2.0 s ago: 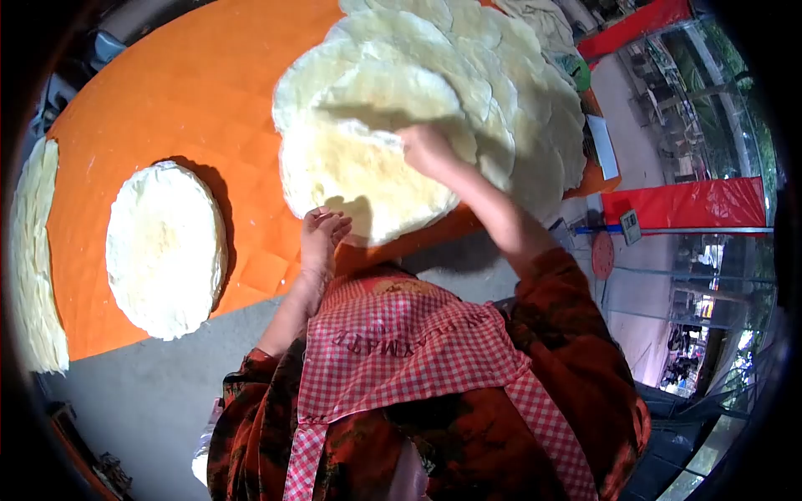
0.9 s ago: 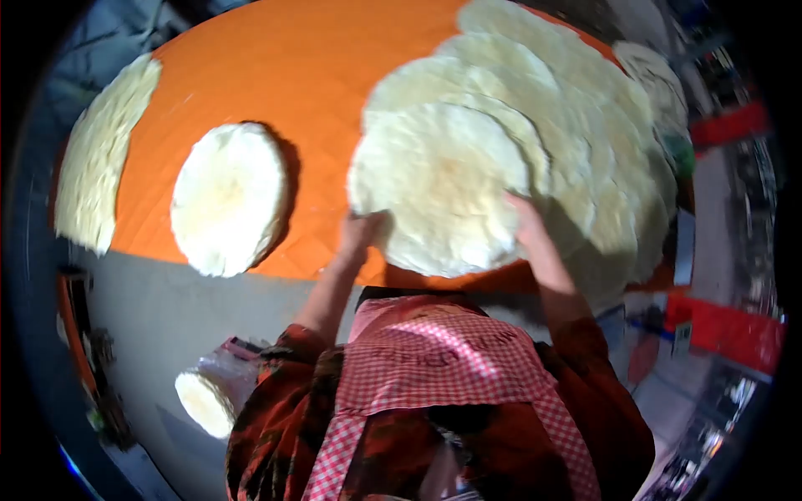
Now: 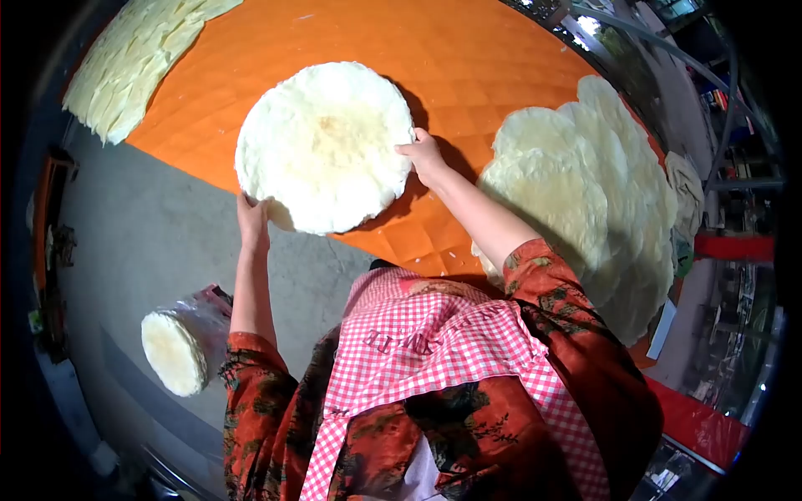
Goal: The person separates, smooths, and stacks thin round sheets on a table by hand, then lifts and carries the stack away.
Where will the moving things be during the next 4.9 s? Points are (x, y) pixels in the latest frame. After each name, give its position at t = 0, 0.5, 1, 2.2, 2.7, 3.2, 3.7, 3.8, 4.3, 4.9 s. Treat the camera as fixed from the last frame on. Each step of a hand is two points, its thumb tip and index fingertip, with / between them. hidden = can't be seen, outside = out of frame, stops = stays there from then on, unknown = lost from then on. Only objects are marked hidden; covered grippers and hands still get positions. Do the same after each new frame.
bunch of thin round pale sheets: (539, 210) (539, 210) (543, 222) (631, 162) (561, 204) (547, 222) (548, 193) (583, 175) (618, 159) (543, 214)
left hand: (269, 200)/(255, 189) (363, 103)/(360, 79) (385, 95)/(382, 82) (525, 280)/(517, 265) (538, 267)/(538, 262) (528, 278)/(529, 264) (510, 268)/(511, 266) (507, 268)/(507, 264) (514, 272)/(513, 270) (517, 273)/(519, 270)
right hand: (395, 146)/(399, 134) (428, 183)/(436, 161) (512, 279)/(532, 254) (663, 212)/(656, 209) (567, 264)/(562, 256) (533, 282)/(538, 259) (592, 206)/(591, 207) (634, 169)/(635, 168) (636, 206)/(631, 206) (532, 277)/(532, 257)

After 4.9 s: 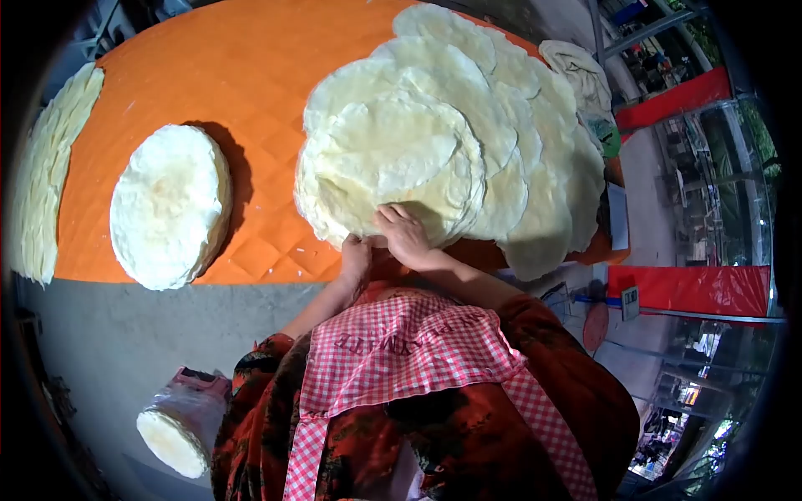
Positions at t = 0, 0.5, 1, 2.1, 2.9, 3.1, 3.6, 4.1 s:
bunch of thin round pale sheets: (391, 163) (403, 125) (419, 160) (443, 62) (425, 143) (407, 161) (423, 126) (354, 130)
left hand: (371, 237)/(374, 232) (375, 232)/(376, 227) (378, 234)/(378, 229) (403, 230)/(389, 219) (385, 229)/(384, 227) (388, 231)/(388, 226) (366, 216)/(377, 215) (303, 215)/(340, 192)
right hand: (387, 233)/(377, 213) (442, 123)/(438, 124) (428, 203)/(418, 198) (480, 31)/(480, 27) (441, 185)/(427, 181) (428, 222)/(416, 214) (446, 101)/(434, 97) (413, 53)/(389, 42)

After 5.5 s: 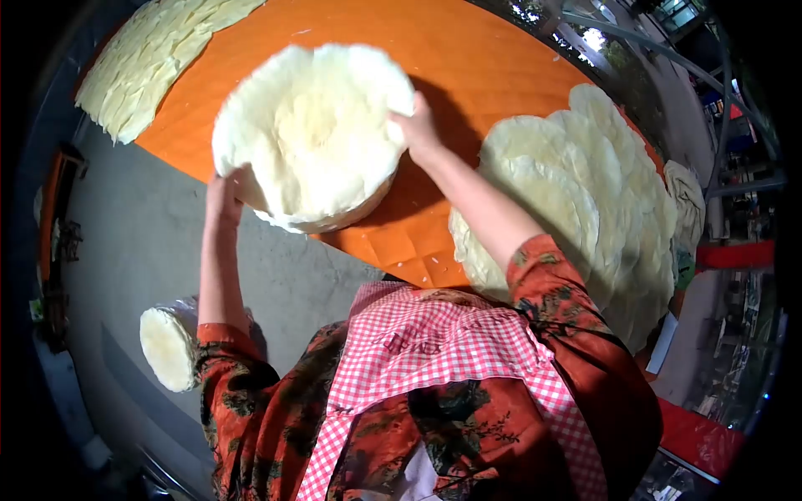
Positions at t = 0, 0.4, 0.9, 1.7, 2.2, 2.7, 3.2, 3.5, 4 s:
bunch of thin round pale sheets: (313, 134) (316, 150) (327, 153) stops
bunch of thin round pale sheets: (526, 225) (526, 225) (527, 228) (536, 228) (579, 169) (557, 235) stops
left hand: (247, 169)/(244, 156) (260, 201)/(245, 190) (434, 260)/(439, 255) (508, 287)/(506, 274) (494, 286)/(488, 275) (508, 287)/(505, 281) (516, 293)/(520, 295) (517, 283)/(521, 286) (536, 304)/(526, 291)
right hand: (388, 118)/(399, 99) (381, 142)/(393, 126) (512, 270)/(520, 254) (514, 286)/(518, 267) (607, 221)/(597, 214) (547, 285)/(544, 279) (547, 297)/(545, 284) (541, 307)/(549, 282) (547, 306)/(551, 282)

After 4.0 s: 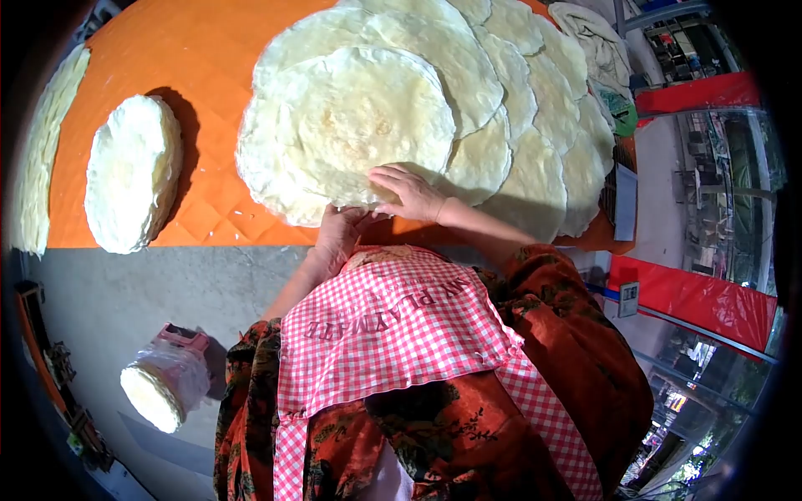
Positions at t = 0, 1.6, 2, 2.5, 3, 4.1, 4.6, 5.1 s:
bunch of thin round pale sheets: (367, 121) outside (351, 118) (351, 119) (327, 92) (310, 136) (310, 134) outside
left hand: (361, 211)/(351, 200) (355, 192)/(366, 193) (361, 201)/(370, 196) (353, 190)/(363, 183) (279, 202)/(274, 206) (315, 215)/(300, 203) (316, 207)/(313, 199) (317, 207)/(320, 205)
right hand: (379, 207)/(373, 175) outside (384, 175)/(374, 165) (398, 169)/(394, 164) (369, 139)/(357, 138) (348, 187)/(336, 177) (342, 198)/(333, 181) outside

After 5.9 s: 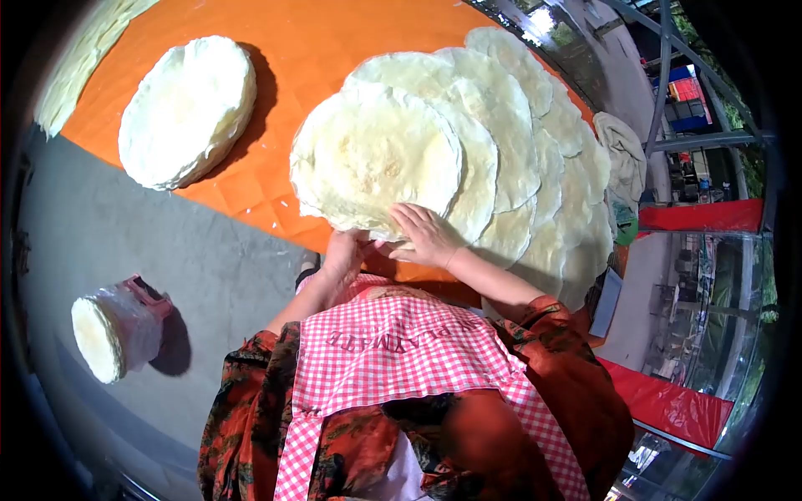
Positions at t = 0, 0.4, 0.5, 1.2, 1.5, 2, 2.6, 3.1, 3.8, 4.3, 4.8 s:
bunch of thin round pale sheets: (378, 157) (399, 90) (396, 103) (384, 171) (391, 170) (379, 172) (371, 164) (395, 157) (365, 157) (189, 58) (182, 108)
left hand: (364, 229)/(368, 220) (306, 198)/(308, 188) (300, 189)/(308, 174) (324, 195)/(323, 191) (305, 182)/(322, 186) (299, 165)/(316, 164) (299, 155)/(320, 161) (330, 159)/(344, 159) (307, 162)/(319, 160) (100, 77)/(121, 66) (132, 157)/(136, 153)
right hand: (397, 235)/(393, 208) (474, 78)/(459, 57) (496, 69)/(483, 49) (454, 160)/(449, 162) (437, 183)/(442, 177) (347, 110)/(335, 106) (346, 100)/(340, 93) (424, 238)/(409, 242) (448, 181)/(438, 178) outside (227, 105)/(231, 97)

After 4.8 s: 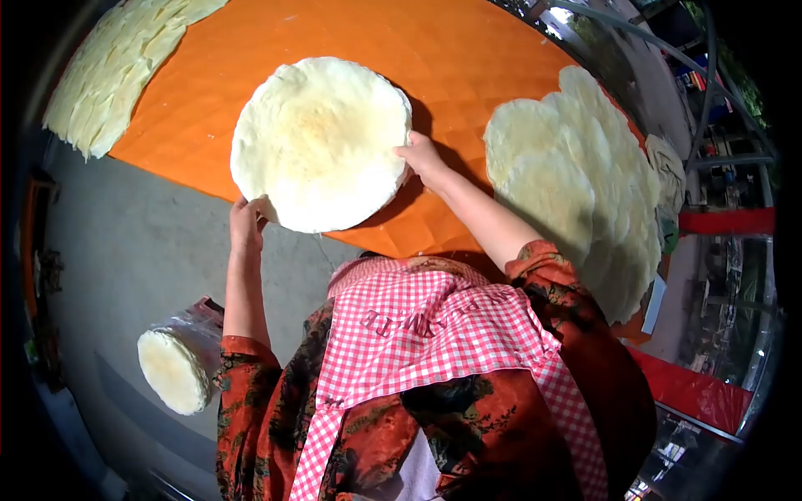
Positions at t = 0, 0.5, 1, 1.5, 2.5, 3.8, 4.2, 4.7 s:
thin round pale sheets: (545, 210) (545, 210) (545, 210) (552, 218) (551, 223) (551, 194) (652, 124) (592, 178)
left hand: (263, 198)/(264, 192) (309, 114)/(303, 86) (317, 103)/(306, 73) (372, 137)/(367, 125) (523, 279)/(524, 274) (543, 254)/(546, 255) (540, 228)/(542, 229) (565, 204)/(561, 202)
right hand: (395, 152)/(393, 141) (366, 195)/(366, 163) (372, 148)/(381, 115) (534, 259)/(539, 250) (559, 278)/(558, 273) (597, 218)/(595, 216) (693, 181)/(695, 180) (594, 217)/(593, 211)

